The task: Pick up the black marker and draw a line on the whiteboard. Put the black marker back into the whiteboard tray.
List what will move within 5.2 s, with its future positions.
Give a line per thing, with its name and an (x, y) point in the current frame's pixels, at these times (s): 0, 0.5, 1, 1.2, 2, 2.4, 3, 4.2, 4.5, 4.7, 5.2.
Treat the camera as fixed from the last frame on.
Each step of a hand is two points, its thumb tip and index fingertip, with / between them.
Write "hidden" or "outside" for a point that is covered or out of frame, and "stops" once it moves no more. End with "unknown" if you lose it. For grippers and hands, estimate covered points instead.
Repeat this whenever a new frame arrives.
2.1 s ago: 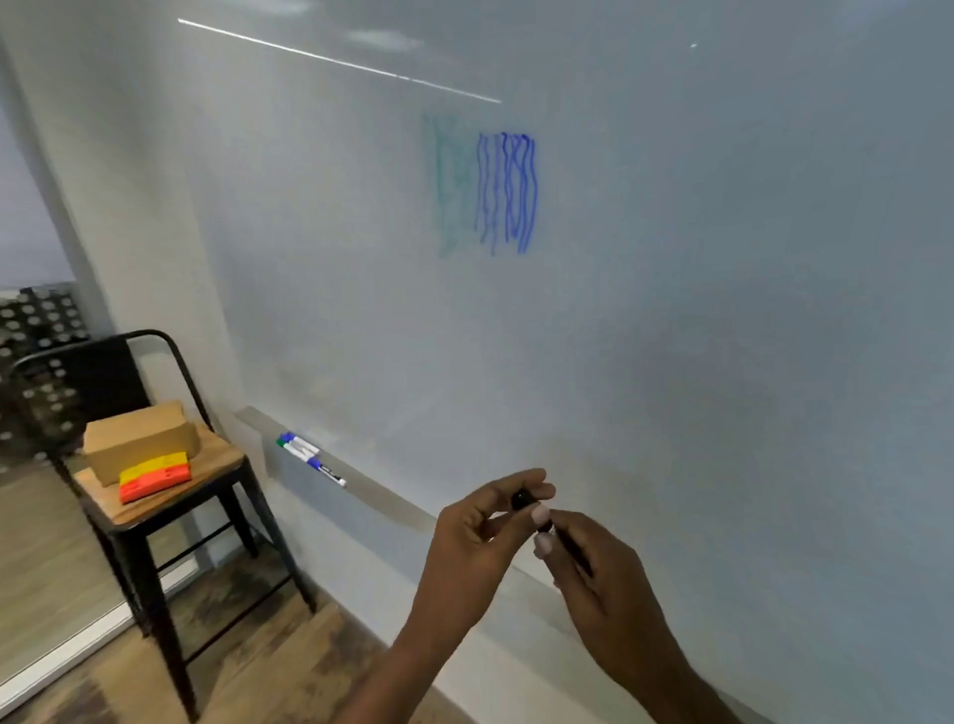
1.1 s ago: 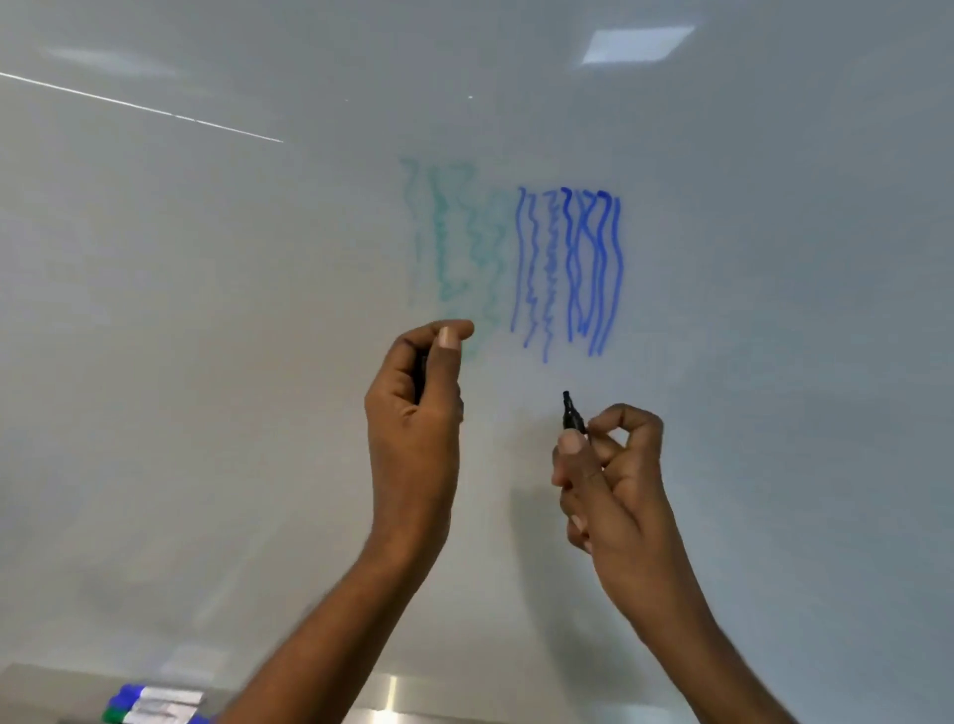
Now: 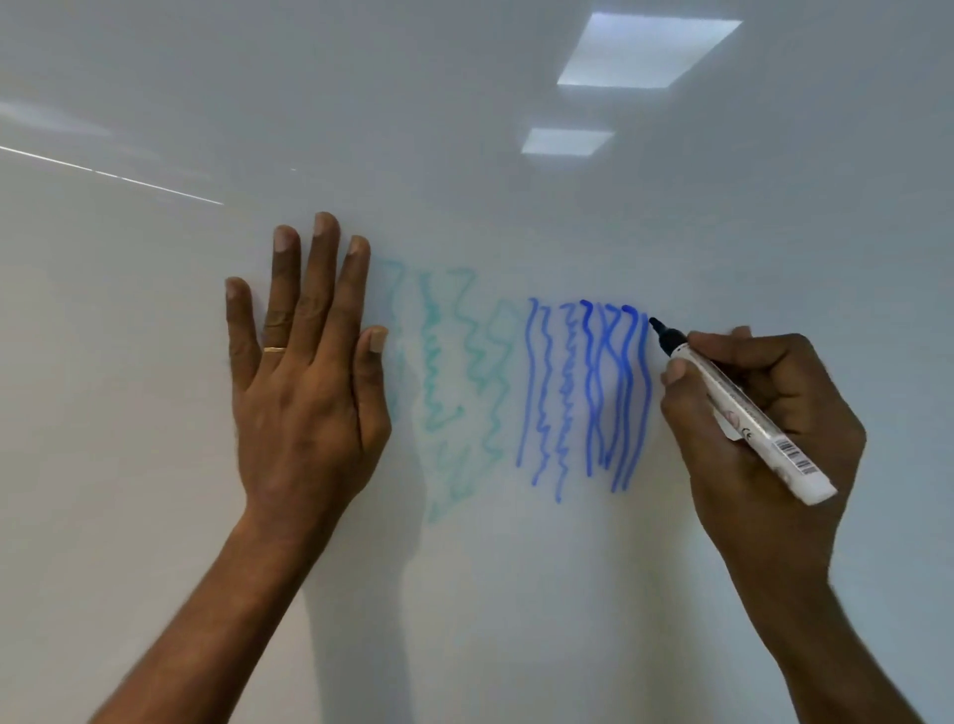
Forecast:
black whiteboard marker: (745, 415) (739, 529) (781, 418) (784, 425) (795, 410) (758, 590) (752, 678) outside outside outside outside
left hand: (358, 325)/(336, 243) (357, 324)/(336, 244) (353, 323)/(334, 241) (355, 324)/(335, 243) (347, 359)/(342, 245) (343, 355)/(344, 254) (305, 363)/(344, 315) (513, 694)/(510, 591) outside/(516, 676) outside/(504, 684) outside
right hand: (681, 368)/(701, 352) (687, 478)/(697, 473) (716, 380)/(731, 369) (718, 386)/(730, 385) (731, 379)/(745, 368) (690, 535)/(705, 533) (679, 632)/(713, 620) outside outside outside outside

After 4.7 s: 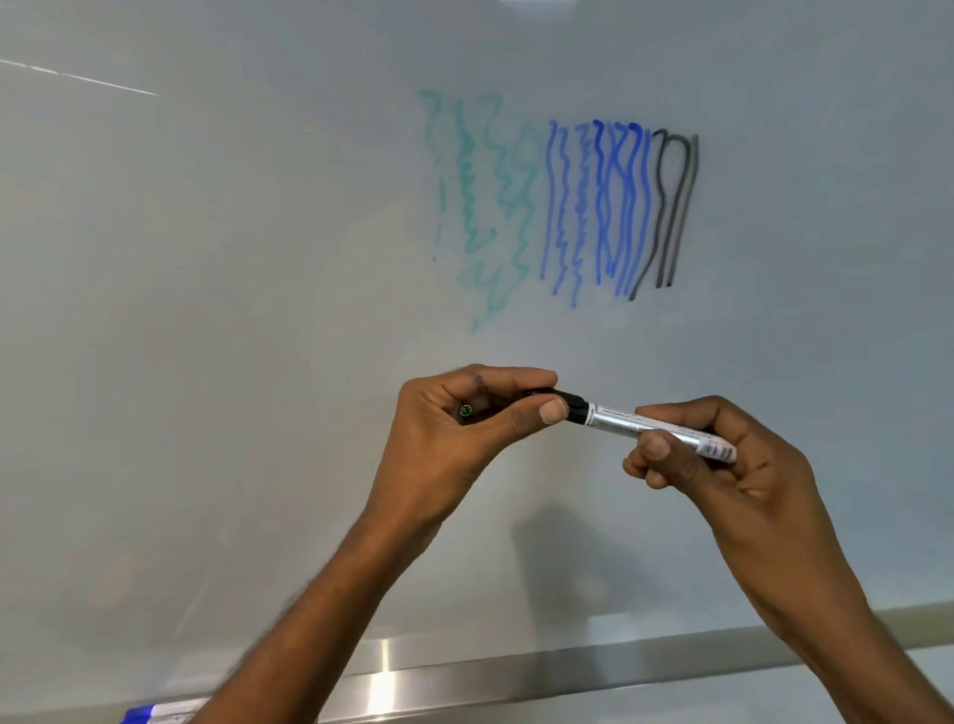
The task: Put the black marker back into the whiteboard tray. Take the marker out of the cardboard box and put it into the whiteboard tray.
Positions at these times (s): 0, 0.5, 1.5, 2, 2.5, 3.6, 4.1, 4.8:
black whiteboard marker: (635, 425) (572, 481) (393, 690) (293, 699) (266, 710) stops
left hand: (552, 418)/(549, 389) (508, 494)/(499, 456) (347, 696)/(334, 693) (235, 707)/(232, 694) (219, 720)/(227, 699) outside/(206, 704) outside outside
right hand: (654, 449)/(638, 432) (615, 486)/(602, 463) (444, 680)/(439, 671) (332, 689)/(326, 690) (300, 699)/(313, 700) outside/(248, 699) outside outside

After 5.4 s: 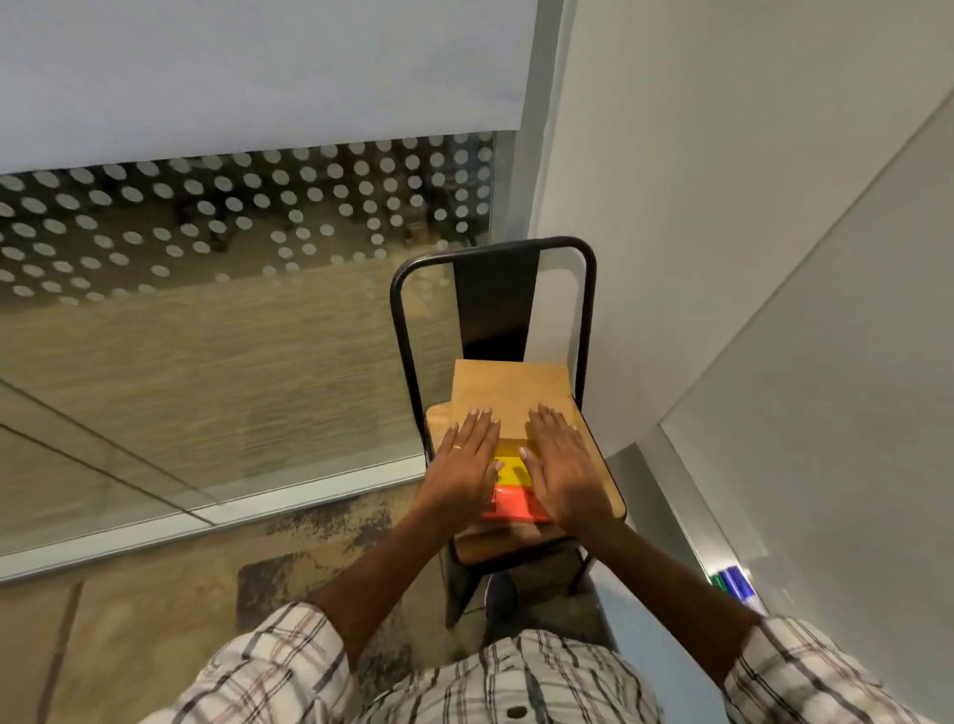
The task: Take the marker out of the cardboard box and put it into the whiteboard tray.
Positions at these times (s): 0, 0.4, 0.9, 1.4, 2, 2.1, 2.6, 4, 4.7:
brown cardboard box: (511, 403) (511, 401) (512, 400) (511, 413) (514, 406) (513, 402) (511, 401) (516, 424) (516, 424)
bunch of red and black markers: hidden hidden (510, 399) (510, 399) (510, 399) (510, 399) (510, 399) (514, 429) (515, 424)
left hand: (499, 460)/(494, 416) (492, 434)/(490, 387) (480, 444)/(501, 425) (503, 443)/(504, 439) (511, 427)/(497, 407) (499, 420)/(490, 399) (456, 403)/(490, 362) (493, 431)/(492, 435) (506, 397)/(509, 405)
right hand: (524, 450)/(536, 412) (517, 430)/(525, 386) (529, 439)/(521, 424) (520, 436)/(517, 429) (521, 421)/(526, 404) (534, 412)/(537, 394) (579, 411)/(567, 352) (525, 417)/(519, 416) (510, 406)/(509, 415)

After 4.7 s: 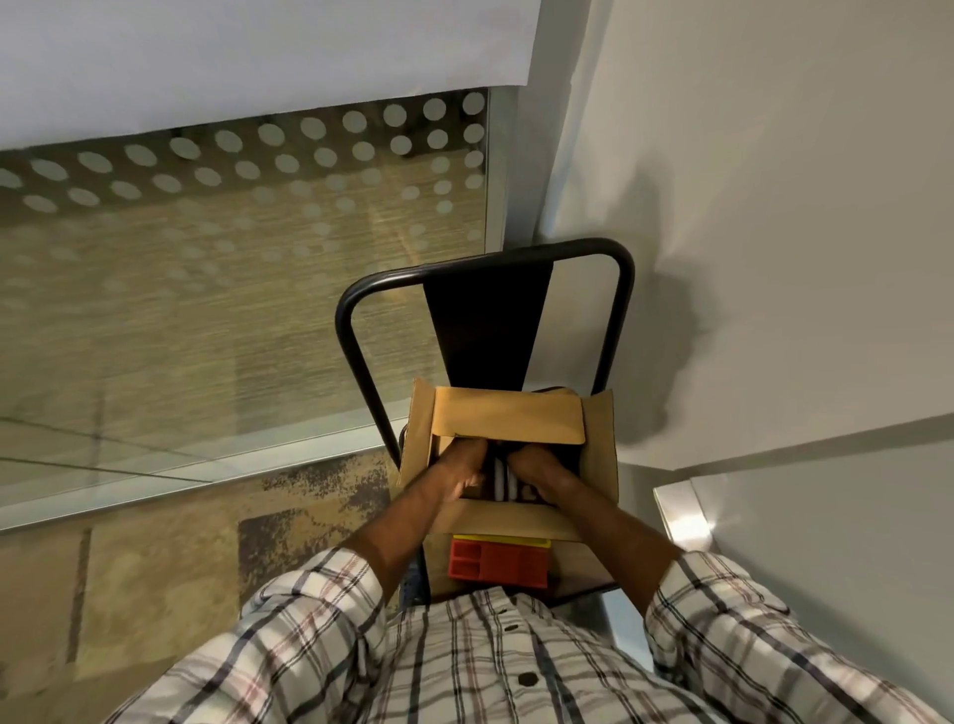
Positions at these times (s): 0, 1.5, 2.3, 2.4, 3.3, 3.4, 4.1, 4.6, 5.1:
bunch of red and black markers: (505, 478) (570, 361) (582, 420) (579, 419) (597, 541) (609, 570) outside outside outside
left hand: (498, 430)/(502, 435) (535, 526)/(498, 436) (487, 472)/(493, 423) (484, 470)/(493, 428) (586, 486)/(584, 471) (603, 512)/(597, 507) outside outside outside
right hand: (503, 444)/(500, 458) (557, 370)/(560, 350) (562, 429)/(561, 419) (563, 431)/(562, 416) (571, 532)/(555, 536) (581, 556)/(566, 558) outside outside outside

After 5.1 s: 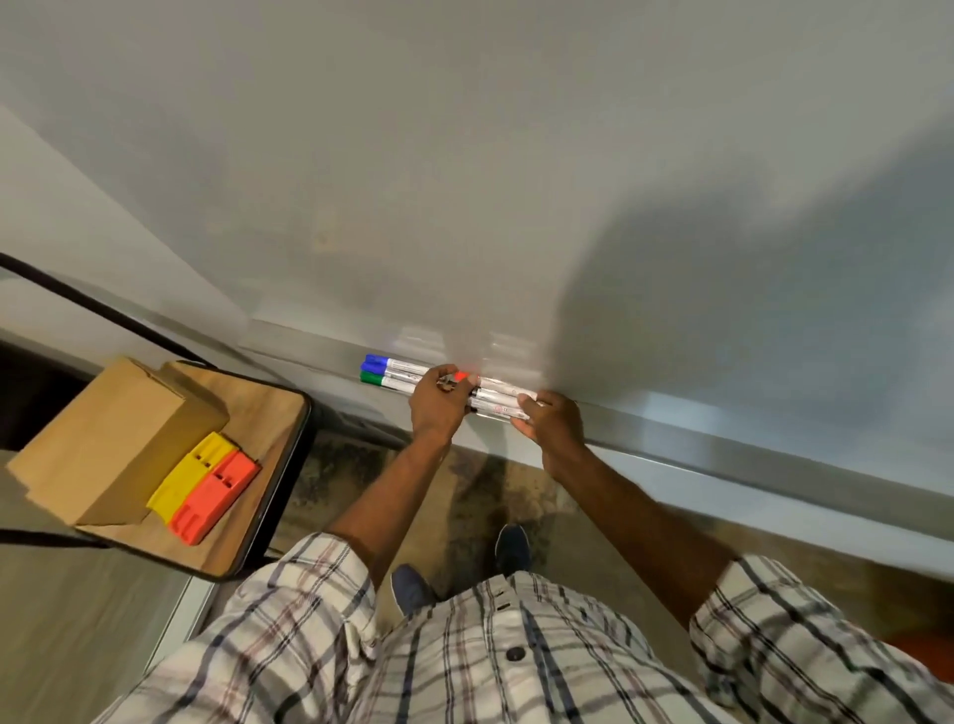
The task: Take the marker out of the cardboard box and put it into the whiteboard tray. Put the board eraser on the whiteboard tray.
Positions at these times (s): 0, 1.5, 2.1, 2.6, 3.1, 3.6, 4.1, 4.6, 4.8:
bunch of red and black markers: (496, 397) (544, 414) (528, 414) stops
red board eraser: (215, 497) (215, 497) (215, 497) (215, 497) (215, 497) (215, 497) (207, 497) (238, 482) (248, 432)
left hand: (473, 378)/(461, 375) (522, 441)/(516, 395) (500, 447)/(494, 402) (404, 462)/(383, 420) (252, 516)/(223, 478) (203, 541)/(172, 510) (190, 532)/(171, 514) (207, 508)/(199, 488) (213, 453)/(191, 430)
right hand: (518, 399)/(527, 396) (584, 437)/(594, 421) (565, 446)/(569, 415) (450, 452)/(448, 414) (295, 490)/(286, 452) (217, 515)/(205, 480) (214, 501)/(215, 476) (250, 478)/(247, 466) (266, 443)/(270, 418)

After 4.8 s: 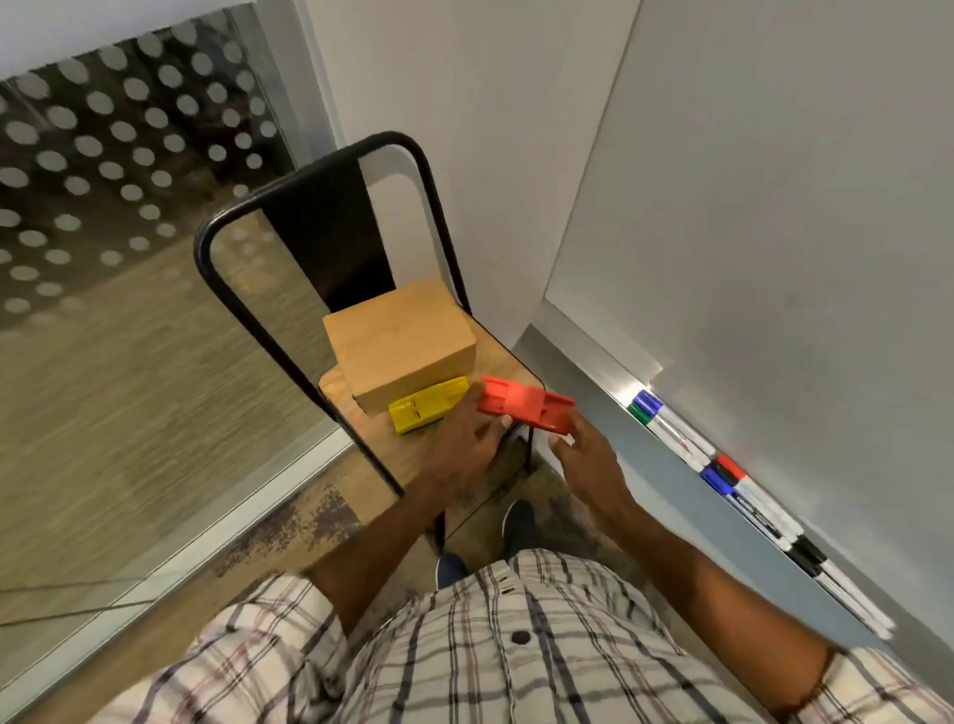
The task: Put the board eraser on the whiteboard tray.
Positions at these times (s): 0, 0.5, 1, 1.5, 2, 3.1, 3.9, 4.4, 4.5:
red board eraser: (526, 405) (606, 359) (620, 370) (635, 384) stops
yellow board eraser: (429, 405) (429, 405) (429, 405) (429, 405) (429, 405) (457, 409) (786, 608) outside outside
left hand: (515, 413)/(493, 379) (594, 366)/(579, 331) (615, 373)/(603, 338) (625, 402)/(617, 357) (522, 419)/(516, 381) (438, 420)/(433, 401) (775, 620)/(760, 555) outside outside
right hand: (557, 429)/(560, 406) (614, 388)/(622, 366) (611, 413)/(634, 375) (629, 431)/(655, 395) (568, 425)/(591, 385) (470, 425)/(485, 396) (793, 658)/(833, 645) outside outside

